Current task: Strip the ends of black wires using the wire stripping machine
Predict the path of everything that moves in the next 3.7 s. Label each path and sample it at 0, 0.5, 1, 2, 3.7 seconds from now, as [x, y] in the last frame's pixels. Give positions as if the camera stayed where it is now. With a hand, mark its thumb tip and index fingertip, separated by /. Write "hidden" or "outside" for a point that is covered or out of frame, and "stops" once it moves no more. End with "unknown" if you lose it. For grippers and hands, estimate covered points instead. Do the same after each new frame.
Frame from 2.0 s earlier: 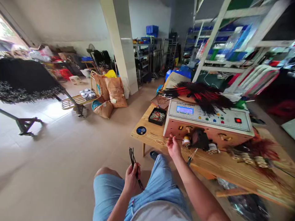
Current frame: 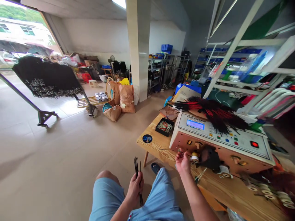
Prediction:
single black wire: [178, 152] [174, 161] [146, 185] hidden hidden
left hand: [141, 172]/[142, 178] [142, 171]/[146, 172] [146, 171]/[149, 177] [144, 176]/[145, 183] [144, 171]/[147, 173]
right hand: [186, 150]/[181, 150] [163, 161]/[161, 162] unknown

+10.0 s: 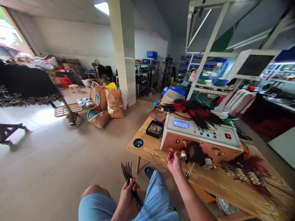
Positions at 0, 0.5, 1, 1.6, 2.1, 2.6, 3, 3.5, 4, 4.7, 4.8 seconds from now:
bundle of black wires: [131, 185] [131, 183] [136, 182] [133, 185] [130, 185] [138, 180] [146, 179] [142, 179] [141, 179] stops
single black wire: [169, 152] [153, 165] [141, 188] hidden hidden hidden hidden hidden hidden hidden hidden
single black wire: hidden hidden hidden [160, 150] [163, 152] [148, 184] [148, 186] hidden hidden hidden hidden
single black wire: hidden hidden hidden hidden hidden hidden hidden hidden [170, 151] [144, 188] [144, 186]
left hand: [134, 178]/[135, 182] [135, 176]/[135, 178] [142, 179]/[141, 181] [137, 177]/[138, 182] [133, 177]/[135, 180] [144, 175]/[142, 178] [152, 176]/[149, 176] [147, 175]/[144, 178] [146, 175]/[144, 180] [146, 175]/[144, 182] [146, 176]/[145, 183]
right hand: [176, 150]/[172, 150] [152, 162]/[149, 167] [140, 207]/[141, 215] [175, 150]/[172, 149] [172, 149]/[168, 151] [147, 184]/[145, 189] [149, 209]/[148, 211] [174, 152]/[172, 152] [178, 149]/[172, 151] [144, 205]/[143, 211] [144, 213]/[143, 219]

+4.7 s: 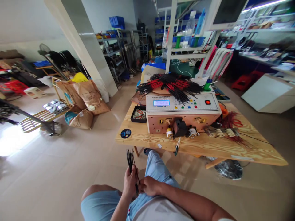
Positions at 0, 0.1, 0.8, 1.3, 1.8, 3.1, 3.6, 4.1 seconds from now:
bundle of black wires: [133, 171] [133, 171] [129, 175] [128, 177] [127, 172] [127, 177] [123, 179] [128, 176]
single black wire: hidden hidden [151, 136] [151, 136] [146, 156] hidden hidden hidden
single black wire: hidden hidden hidden hidden hidden [157, 137] [152, 143] hidden
left hand: [135, 165]/[136, 170] [136, 165]/[137, 171] [132, 168]/[134, 169] [131, 169]/[133, 171] [129, 166]/[131, 171] [128, 169]/[131, 171] [122, 170]/[127, 173] [128, 168]/[134, 171]
right hand: [142, 188]/[141, 193] [143, 194]/[142, 200] [161, 132]/[159, 132] [159, 131]/[157, 133] [140, 164]/[141, 171] [162, 133]/[159, 133] [151, 141]/[150, 143] [136, 191]/[142, 197]

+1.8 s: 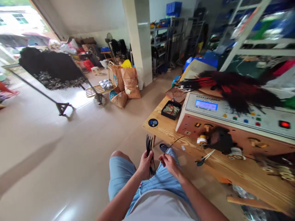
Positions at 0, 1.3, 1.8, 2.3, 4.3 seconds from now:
single black wire: hidden [186, 137] [178, 141] hidden hidden
left hand: [153, 151]/[152, 156] [151, 152]/[152, 156] [147, 150]/[149, 155] [152, 152]/[155, 157] unknown
right hand: [161, 154]/[160, 160] [193, 136]/[189, 135] [178, 139]/[175, 140] [152, 173]/[154, 181] unknown

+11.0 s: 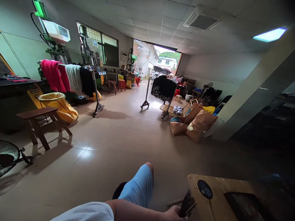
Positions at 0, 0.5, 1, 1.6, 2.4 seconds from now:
bundle of black wires: [186, 207] [183, 208] [180, 209] [181, 212] [183, 214]

